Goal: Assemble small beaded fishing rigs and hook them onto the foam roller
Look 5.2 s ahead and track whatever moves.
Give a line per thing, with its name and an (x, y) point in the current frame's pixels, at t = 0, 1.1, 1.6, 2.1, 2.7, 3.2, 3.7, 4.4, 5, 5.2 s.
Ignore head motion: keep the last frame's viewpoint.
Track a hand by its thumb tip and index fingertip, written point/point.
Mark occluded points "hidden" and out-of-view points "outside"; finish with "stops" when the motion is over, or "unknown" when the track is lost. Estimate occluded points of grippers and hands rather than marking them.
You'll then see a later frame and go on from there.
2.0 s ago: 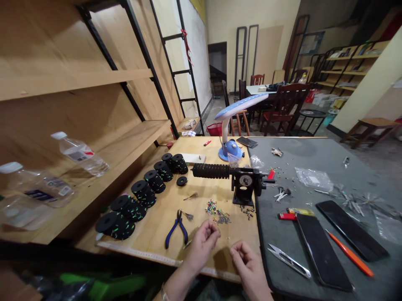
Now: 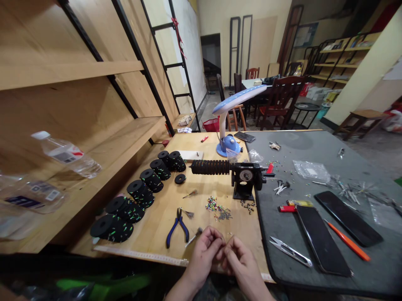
thin clear fishing line: (225, 244) (225, 244) (224, 244) (225, 243) (225, 243) (225, 243) (223, 242) (223, 236) (208, 225) (209, 209)
left hand: (223, 237)/(221, 240) (223, 236)/(220, 238) (222, 236)/(218, 239) (222, 236)/(218, 238) (222, 236)/(218, 239) (222, 237)/(219, 239) (218, 240)/(218, 238) (222, 235)/(221, 241) (198, 218)/(198, 228) (171, 221)/(174, 232)
right hand: (225, 245)/(225, 256) (223, 246)/(225, 256) (224, 245)/(226, 257) (224, 244)/(225, 256) (224, 244)/(225, 256) (224, 244)/(226, 255) (224, 239)/(225, 246) (221, 237)/(222, 245) (215, 229)/(211, 236) (222, 207)/(218, 212)

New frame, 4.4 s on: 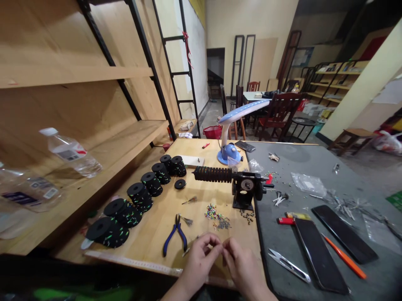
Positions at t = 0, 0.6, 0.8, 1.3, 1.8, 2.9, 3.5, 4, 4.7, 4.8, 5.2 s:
wire bundle of grey stopper beads: hidden hidden hidden (174, 222) hidden (207, 247) (213, 256) (214, 258) (207, 249) stops
thin clear fishing line: (223, 245) (210, 233) (212, 216) (221, 205) (199, 249) (219, 253) (219, 255) (220, 255) (215, 260) stops
left hand: (223, 244)/(221, 250) (201, 224)/(200, 236) (179, 227)/(180, 238) (179, 242)/(183, 254) (194, 260)/(198, 266) (214, 248)/(210, 250) (220, 255)/(216, 263) (222, 257)/(217, 262) (217, 249)/(213, 255) (217, 248)/(213, 254) (215, 252)/(213, 254)
right hand: (221, 247)/(222, 255) (216, 238)/(212, 245) (224, 216)/(219, 220) (232, 209)/(224, 203) (200, 267)/(194, 254) (221, 252)/(222, 262) (220, 253)/(220, 261) (221, 251)/(222, 262) (214, 256)/(219, 271) stops

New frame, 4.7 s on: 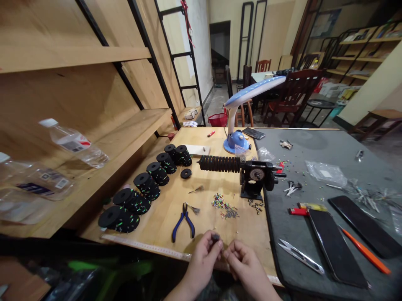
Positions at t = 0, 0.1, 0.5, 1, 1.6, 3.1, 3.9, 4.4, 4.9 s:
wire bundle of grey stopper beads: (215, 238) (215, 238) (216, 239) (217, 241) (221, 245) (208, 234) (213, 243) (204, 226) (207, 224)
thin clear fishing line: (223, 250) (223, 249) (223, 249) (224, 245) (229, 241) (234, 239) (227, 240) (232, 236) (236, 233)
left hand: (225, 240)/(221, 245) (225, 239)/(221, 243) (223, 242)/(221, 243) (220, 244)/(222, 247) (223, 248)/(224, 251) (222, 235)/(221, 235) (225, 239)/(226, 248) (207, 225)/(210, 224) (203, 221)/(207, 218)
right hand: (222, 247)/(228, 260) (222, 246)/(228, 260) (221, 247)/(229, 258) (223, 243)/(229, 253) (230, 237)/(232, 245) (235, 241)/(238, 251) (226, 243)/(223, 237) (233, 235)/(235, 245) (238, 234)/(239, 242)

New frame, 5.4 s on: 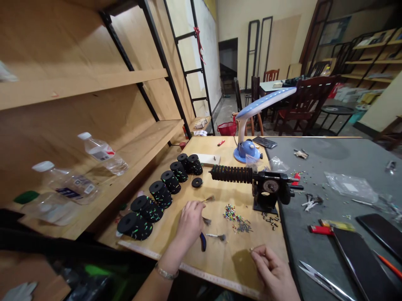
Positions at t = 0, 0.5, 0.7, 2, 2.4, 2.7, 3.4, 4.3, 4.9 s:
wire bundle of orange stopper beads: (209, 199) (208, 194) (207, 207) (236, 252) (233, 249) (232, 248) (236, 251) (241, 259) (236, 251)
thin clear fishing line: (251, 251) (251, 251) (247, 252) (243, 254) (246, 258) (244, 259) (244, 256) (251, 255) (250, 255)
left hand: (199, 211)/(207, 208) (205, 198)/(209, 197) (207, 211)/(207, 211) (247, 259)/(241, 256) (243, 251)/(238, 257) (242, 252)/(237, 255) (246, 255)/(239, 259) (251, 262)/(244, 266) (245, 254)/(241, 259)
right hand: (252, 252)/(251, 261) (253, 253)/(253, 263) (250, 252)/(249, 260) (247, 252)/(245, 260) (248, 257)/(248, 269) (247, 258)/(247, 271) (246, 255)/(246, 266) (254, 250)/(252, 259) (255, 252)/(252, 259)

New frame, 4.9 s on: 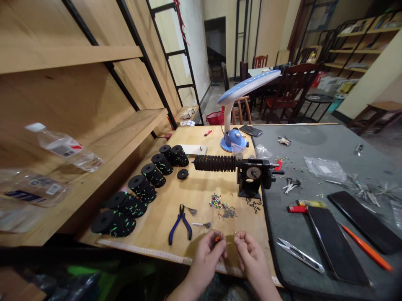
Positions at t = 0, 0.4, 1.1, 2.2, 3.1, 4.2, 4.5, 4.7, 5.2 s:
wire bundle of orange stopper beads: (218, 237) (218, 237) (221, 239) (226, 241) (224, 242) (202, 224) (206, 232) (216, 238) (214, 237)
left hand: (228, 238)/(224, 244) (227, 237)/(223, 243) (232, 240)/(227, 245) (235, 243)/(232, 247) (233, 247)/(230, 247) (215, 216)/(217, 218) (220, 230)/(219, 228) (233, 241)/(230, 236) (230, 238)/(225, 247)
right hand: (237, 236)/(236, 242) (237, 238)/(235, 243) (232, 239)/(230, 242) (235, 234)/(237, 243) (240, 232)/(239, 241) (237, 243)/(241, 252) (240, 238)/(240, 247) (239, 240)/(238, 248) (243, 234)/(235, 228)

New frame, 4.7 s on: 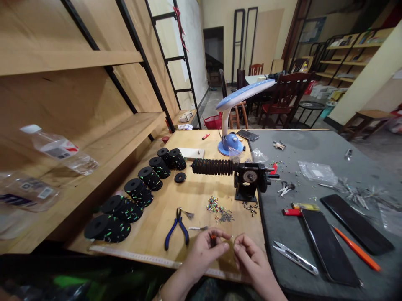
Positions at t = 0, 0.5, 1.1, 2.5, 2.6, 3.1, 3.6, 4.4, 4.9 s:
wire bundle of grey stopper beads: (200, 228) (200, 228) (200, 228) (203, 230) (203, 228) (217, 247) (220, 247) (216, 243) (217, 242)
wire bundle of orange stopper beads: (213, 242) (211, 240) (212, 247) (195, 203) stops
thin clear fishing line: (232, 242) (229, 239) (223, 243) (229, 242) (230, 241) (226, 244) (226, 245) (224, 250) (224, 250)
left hand: (230, 244)/(227, 240) (227, 241)/(222, 250) (223, 246)/(224, 256) (198, 229)/(207, 223) (199, 230)/(208, 225) (224, 245)/(221, 249) (227, 247)/(222, 252) (227, 244)/(221, 249) (225, 245)/(221, 248)
right hand: (235, 243)/(235, 251) (239, 237)/(232, 231) (226, 240)/(221, 235) (231, 243)/(232, 250) (231, 242)/(231, 248) (228, 243)/(228, 249) (228, 245)/(227, 249) (226, 248)/(229, 257) (223, 247)/(227, 260)

